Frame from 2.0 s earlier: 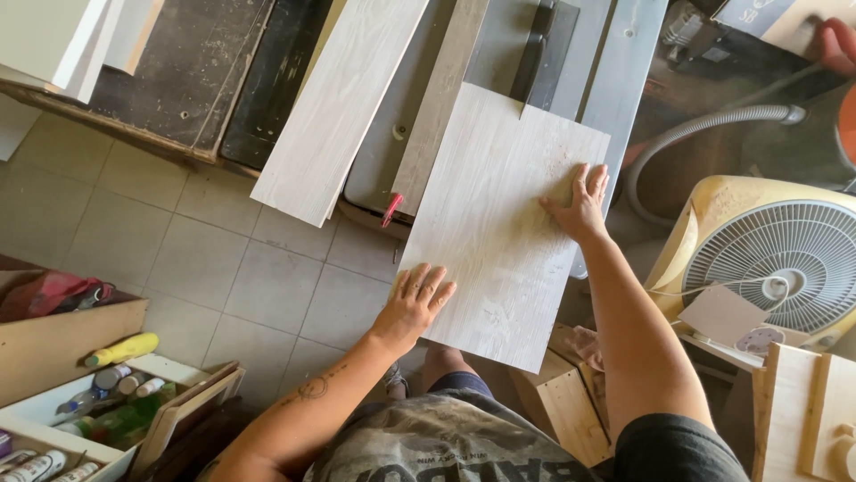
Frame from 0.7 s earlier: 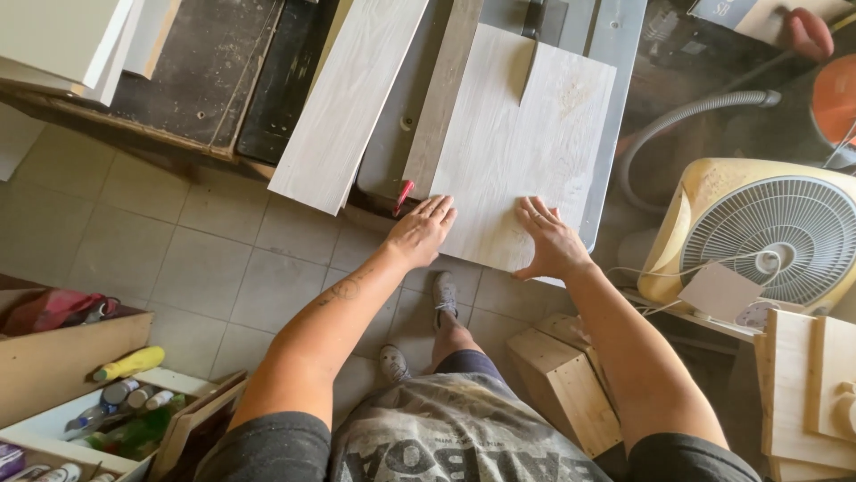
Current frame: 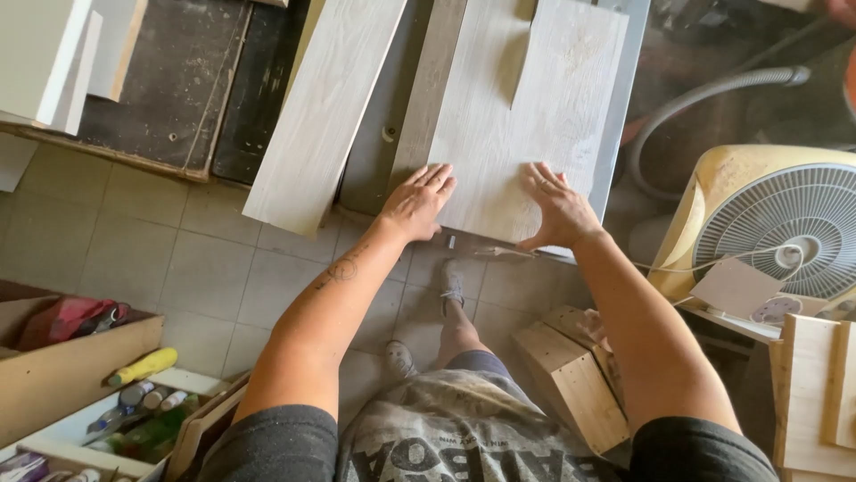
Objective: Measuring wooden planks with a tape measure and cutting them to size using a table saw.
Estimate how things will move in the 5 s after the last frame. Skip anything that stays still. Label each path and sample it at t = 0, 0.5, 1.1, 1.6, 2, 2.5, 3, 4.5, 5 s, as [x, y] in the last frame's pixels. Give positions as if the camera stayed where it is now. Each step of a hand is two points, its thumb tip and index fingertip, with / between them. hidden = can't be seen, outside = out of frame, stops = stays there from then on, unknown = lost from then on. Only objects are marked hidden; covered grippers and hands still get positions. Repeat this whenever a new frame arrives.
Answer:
wide grey wood-grain board: [527, 118] [525, 106] [530, 80] [538, 49] [573, 15] outside outside [534, 295] [461, 283]
short grey wood-grain plank: hidden hidden hidden hidden [500, 29] outside outside [313, 98] [313, 98]
left hand: [437, 229]/[452, 181] [445, 203]/[460, 152] [453, 169]/[467, 117] [462, 137]/[477, 81] [468, 112]/[483, 56] [487, 39]/outside outside [384, 326]/[383, 301] [405, 378]/[424, 360]
right hand: [515, 247]/[520, 172] [523, 218]/[530, 145] [529, 182]/[538, 109] [542, 151]/[549, 71] [548, 123]/[554, 44] [582, 96]/[610, 33] [619, 70]/[638, 85] [543, 421]/[555, 391] [474, 368]/[491, 348]

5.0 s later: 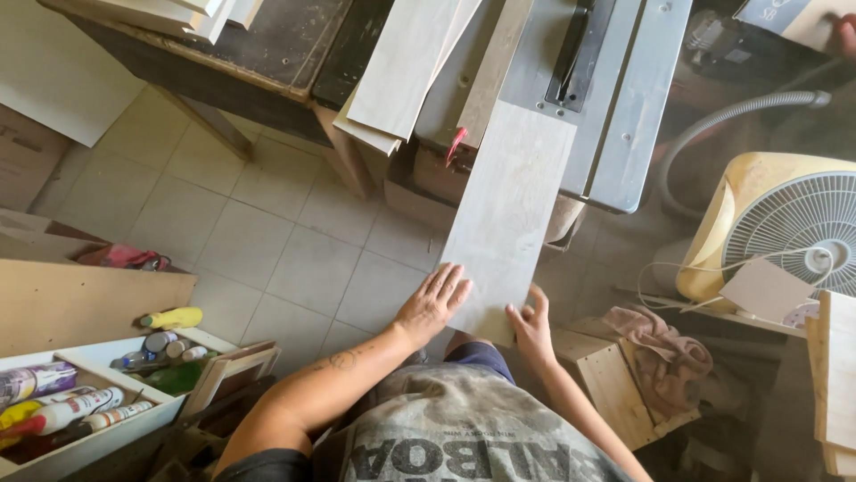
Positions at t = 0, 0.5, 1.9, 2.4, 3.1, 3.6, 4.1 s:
wide grey wood-grain board: [508, 221] [503, 212] [516, 169] [521, 159] [530, 130] [534, 116] [540, 96]
left hand: [445, 308]/[469, 284] [436, 305]/[472, 265] [448, 260]/[487, 220] [452, 248]/[490, 208] [462, 222]/[501, 182] [468, 209]/[505, 170] [473, 192]/[512, 150]
right hand: [512, 306]/[528, 294] [497, 291]/[533, 257] [516, 244]/[550, 213] [520, 233]/[553, 201] [528, 203]/[559, 173] [523, 238]/[544, 182] [533, 220]/[549, 163]

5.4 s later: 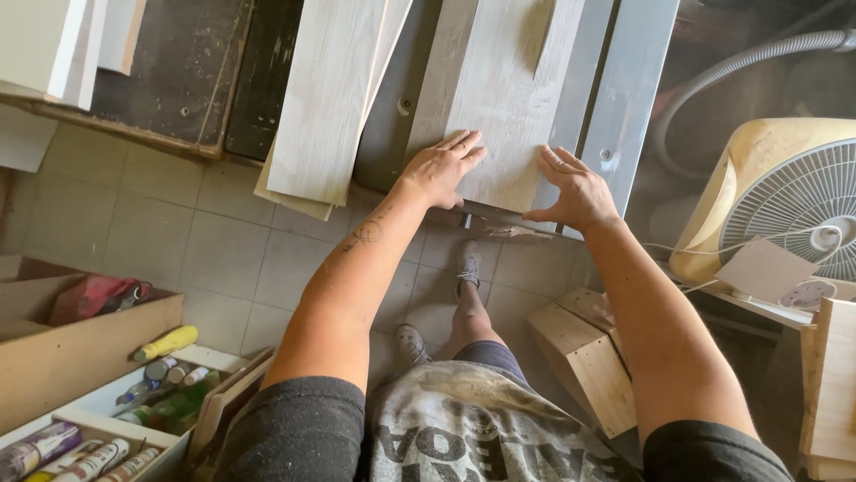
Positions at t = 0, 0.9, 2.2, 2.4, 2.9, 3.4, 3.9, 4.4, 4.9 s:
wide grey wood-grain board: [506, 91] [517, 64] [521, 15] [522, 9] outside outside outside hidden hidden
narrow wooden strip: hidden hidden hidden hidden outside outside outside [540, 53] outside
right hand: [524, 218]/[538, 155] [534, 177]/[548, 115] [553, 112]/[565, 42] [554, 104]/[568, 35] [565, 67]/outside outside [665, 38]/[681, 51] [528, 200]/[544, 193] [230, 103]/[269, 102]

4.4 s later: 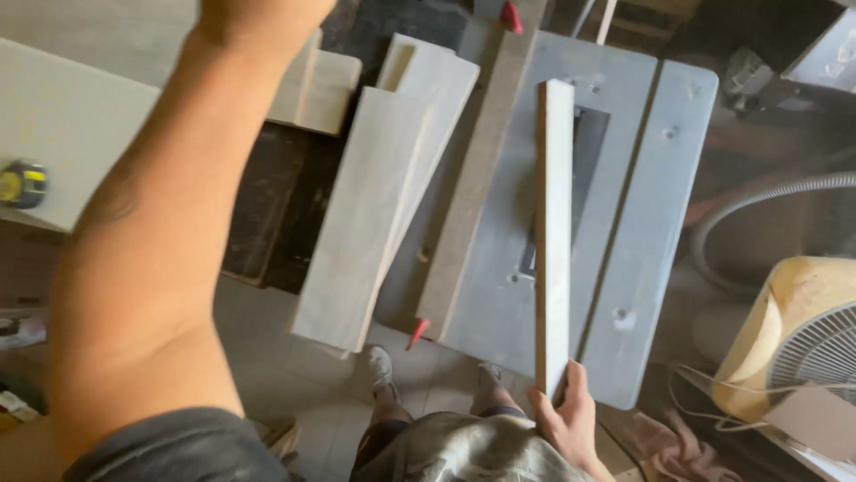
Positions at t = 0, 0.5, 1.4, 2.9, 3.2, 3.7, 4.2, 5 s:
wide grey wood-grain board: hidden hidden [370, 227] [408, 179] stops
narrow wooden strip: [555, 234] [322, 148] [340, 123] stops
long pale wooden plank: [114, 40] [114, 40] [114, 40] [114, 40] [114, 40] [114, 40] [127, 44] [77, 22]
right hand: [536, 387]/[554, 375] [272, 270]/[305, 267] [344, 264]/[362, 242] [259, 286]/[259, 280] [200, 274]/[204, 267] [216, 139]/[227, 138] [266, 87]/[312, 89] [241, 20]/[279, 44]

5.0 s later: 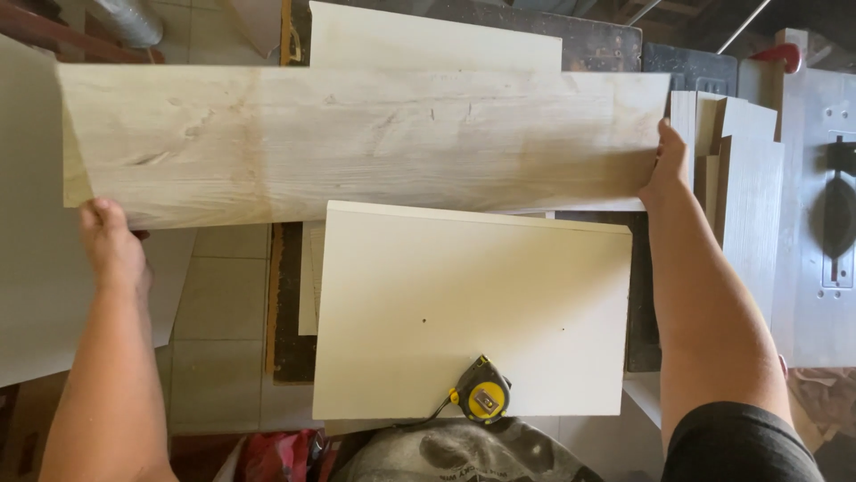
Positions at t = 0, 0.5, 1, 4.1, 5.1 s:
long pale wooden plank: [374, 142] [488, 72] [635, 352] outside outside
right hand: [661, 119]/[648, 128] outside outside outside outside

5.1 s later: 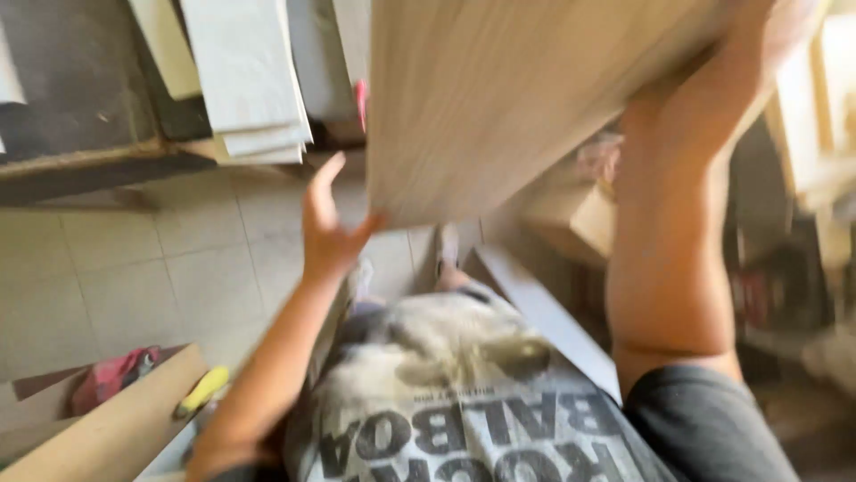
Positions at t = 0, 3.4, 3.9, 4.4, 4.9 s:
long pale wooden plank: [502, 94] [443, 208] [439, 187] [438, 161] [436, 134]
right hand: [730, 1]/outside [486, 113]/[472, 36] [483, 95]/[468, 17] [483, 68]/outside [482, 38]/outside

